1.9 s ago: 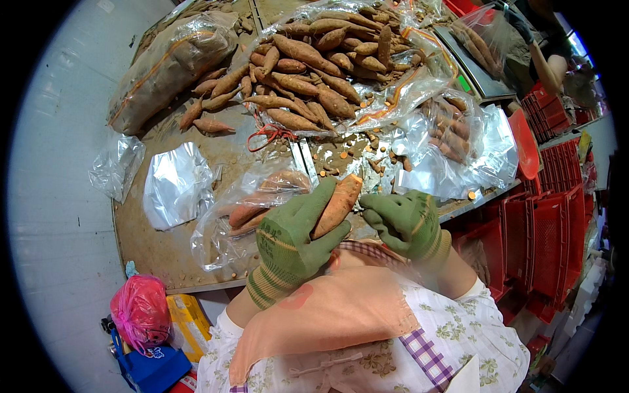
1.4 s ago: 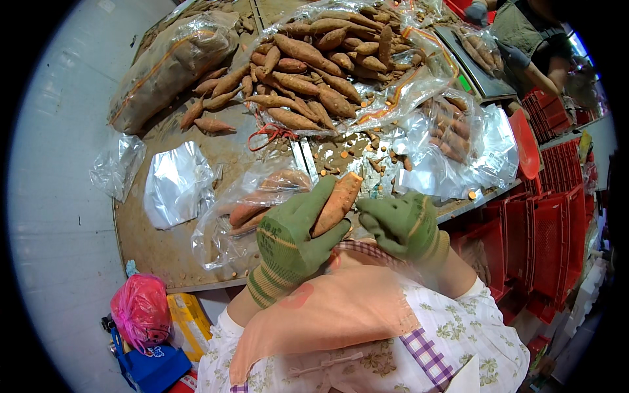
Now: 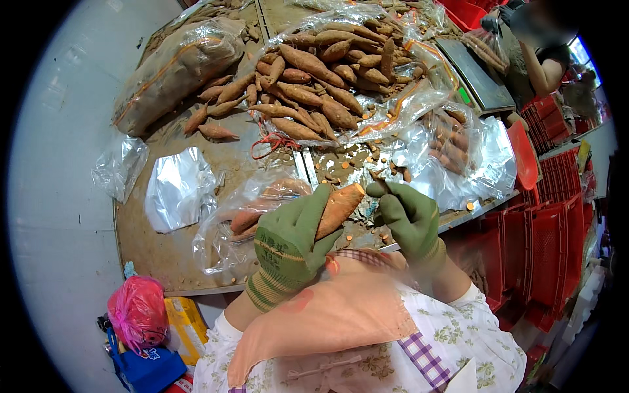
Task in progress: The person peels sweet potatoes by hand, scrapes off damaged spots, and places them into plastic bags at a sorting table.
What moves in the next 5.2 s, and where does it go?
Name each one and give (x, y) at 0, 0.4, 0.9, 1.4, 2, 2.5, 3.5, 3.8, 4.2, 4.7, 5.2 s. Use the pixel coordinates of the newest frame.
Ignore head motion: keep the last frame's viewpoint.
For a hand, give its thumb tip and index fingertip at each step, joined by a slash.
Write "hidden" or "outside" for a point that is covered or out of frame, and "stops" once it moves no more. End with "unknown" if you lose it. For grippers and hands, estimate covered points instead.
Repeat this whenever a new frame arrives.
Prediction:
stout scraped sweet potato: (338, 209) (340, 213) (317, 211) (298, 215) (219, 235) (241, 251) hidden hidden (248, 216) stops
small knife with teal handle: (382, 187) (377, 192) (363, 175) (383, 164) (389, 168) (390, 170) (374, 179) (361, 171) (356, 126) (362, 99) hidden
left hand: (335, 234)/(323, 188) (341, 235)/(330, 189) (297, 204)/(332, 203) (277, 203)/(319, 192) (198, 229)/(228, 212) (250, 263)/(233, 235) (271, 223)/(262, 200) (262, 227)/(253, 211) (254, 238)/(241, 221) (243, 245)/(232, 232) (249, 241)/(239, 228)
right hand: (380, 201)/(371, 189) (360, 202)/(353, 192) (360, 179)/(346, 189) (369, 163)/(364, 172) (379, 170)/(374, 176) (380, 175)/(375, 182) (363, 183)/(360, 190) (351, 176)/(351, 182) (346, 125)/(351, 122) (355, 97)/(364, 93) (316, 102)/(323, 91)

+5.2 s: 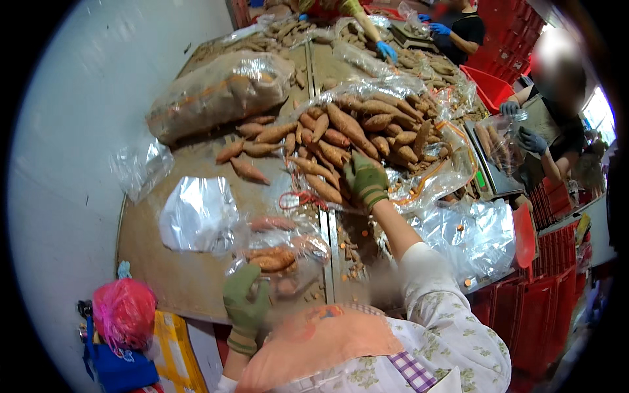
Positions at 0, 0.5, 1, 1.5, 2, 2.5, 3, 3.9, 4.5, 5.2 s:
long tapered sweet potato: (334, 154) (360, 169) (363, 249) (333, 262) (335, 265) (342, 273) (336, 278) (354, 280) (360, 288) (349, 273)
small knife with teal handle: hidden hidden hidden hidden hidden (372, 266) (404, 257) (369, 267) (384, 262) (405, 248)
left hand: (263, 286)/(256, 272) (259, 280)/(251, 268) (335, 268)/(341, 257) (331, 258)/(348, 251) (314, 251)/(342, 248) (343, 278)/(347, 254) (336, 272)/(347, 253) (359, 292)/(348, 279) (361, 298)/(357, 282) (342, 303)/(352, 283)
right hand: (346, 166)/(353, 156) (363, 181)/(371, 172) (371, 271)/(370, 252) (398, 257)/(395, 243) (376, 284)/(375, 261) (379, 284)/(379, 257) (400, 263)/(398, 265) (378, 280)/(374, 267) (377, 268)/(367, 267) (393, 250)/(381, 260)

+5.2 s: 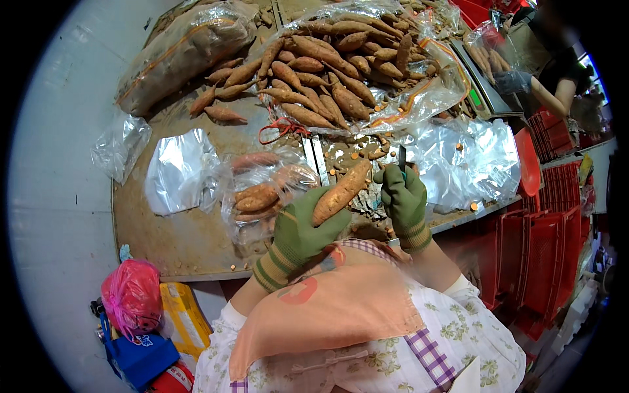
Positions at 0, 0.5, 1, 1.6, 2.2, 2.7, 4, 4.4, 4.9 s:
long tapered sweet potato: (339, 195) (340, 194) (338, 205) (339, 204) (346, 202) (344, 204) (351, 205) (343, 207) (334, 203)
small knife with teal handle: (402, 165) (423, 152) (376, 167) (389, 169) (387, 175) (379, 181) (397, 160) (383, 173) (382, 183)
left hand: (339, 233)/(346, 209) (337, 232)/(345, 214) (348, 221)/(343, 196) (328, 203)/(336, 187) (342, 212)/(349, 199) (350, 232)/(348, 205) (352, 225)/(353, 193) (346, 222)/(341, 188) (328, 227)/(325, 191)
right hand: (388, 168)/(378, 181) (410, 154)/(395, 160) (368, 168)/(356, 182) (378, 171)/(360, 183) (373, 178)/(356, 176) (352, 207)/(350, 180) (390, 161)/(367, 176) (371, 175)/(357, 181) (366, 192)/(356, 175)

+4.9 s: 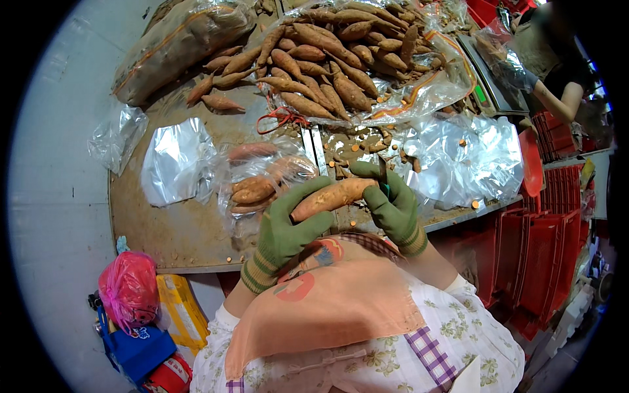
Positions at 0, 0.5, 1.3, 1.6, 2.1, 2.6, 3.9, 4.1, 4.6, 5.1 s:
long tapered sweet potato: (333, 197) (332, 195) (320, 209) (244, 203) (258, 164) (258, 190) hidden hidden hidden hidden
slender pointed sweet potato: (306, 105) (306, 105) (306, 105) (306, 105) (306, 105) (306, 105) (306, 105) (306, 105) (282, 146) (260, 161)
small knife with teal handle: (383, 178) (378, 175) (363, 187) (373, 171) (374, 170) (373, 141) hidden hidden (331, 154) (335, 168)
left hand: (326, 222)/(324, 185) (321, 217)/(313, 179) (306, 223)/(303, 199) (243, 214)/(237, 199) (252, 170)/(247, 159) (216, 188)/(195, 172) (235, 204)/(221, 187) (237, 205)/(223, 188) (276, 184)/(269, 164) (305, 173)/(303, 153)
right hand: (366, 187)/(357, 169) (363, 184)/(354, 169) (352, 197)/(345, 190) (364, 181)/(351, 181) (367, 177)/(354, 177) (362, 143)/(356, 142) (317, 120)/(329, 101) (321, 117)/(330, 103) (319, 158)/(319, 164) (371, 153)/(367, 147)

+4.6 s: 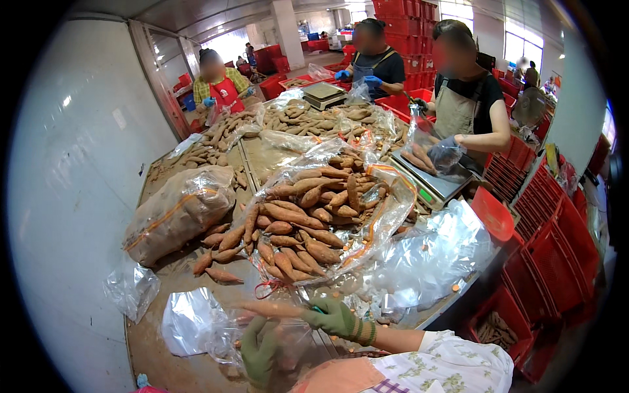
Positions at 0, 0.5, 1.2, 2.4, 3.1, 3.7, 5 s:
slender pointed sweet potato: (275, 309) (260, 322) (274, 337) (280, 328) (329, 330) (305, 329) (286, 349)
small knife with teal handle: (313, 307) (317, 316) (323, 329) hidden (341, 318) (374, 305) (321, 338)
left hand: (276, 336)/(269, 323) (292, 325)/(288, 313) (288, 336)/(286, 322) (270, 317)/(288, 319) (338, 339)/(325, 336) (312, 321)/(320, 322) (289, 353)/(284, 337)
right hand: (303, 312)/(307, 315) (345, 295)/(342, 291) (322, 340)/(329, 335) (367, 308)/(366, 300) (352, 331)/(346, 323) (368, 312)/(366, 317) (313, 349)/(304, 329)

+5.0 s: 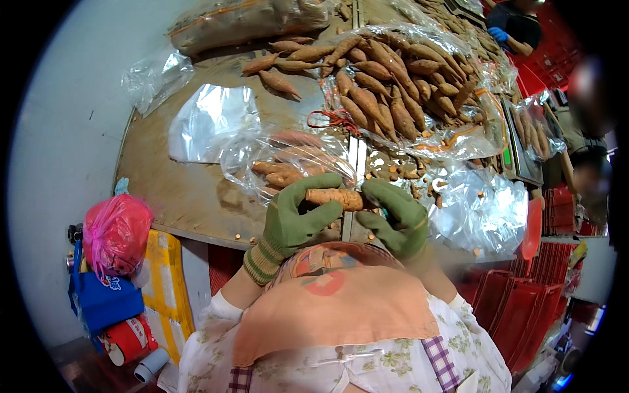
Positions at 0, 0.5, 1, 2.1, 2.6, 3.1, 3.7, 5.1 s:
slender pointed sweet potato: (334, 199) (338, 203) (321, 200) (296, 178) hidden hidden hidden hidden
small knife with teal handle: (379, 209) (376, 210) (441, 173) (367, 185) (370, 149) (432, 85) (393, 130) hidden
small clear plastic bag of sweet potatoes: (287, 167) (287, 167) (287, 167) (287, 167) (299, 167) (303, 141) (305, 152) (286, 149)
left hand: (335, 207)/(335, 183) (346, 213)/(346, 187) (304, 208)/(304, 186) (245, 161)/(218, 149) (212, 154)/(222, 149) (176, 101)/(193, 93) (197, 122)/(216, 118) (212, 162)/(240, 149)
right hand: (361, 216)/(367, 187) (369, 205)/(365, 191) (433, 175)/(429, 168) (349, 186)/(356, 174) (361, 150)/(358, 144) (428, 93)/(410, 108) (380, 137)/(359, 131) (386, 101)/(396, 100)

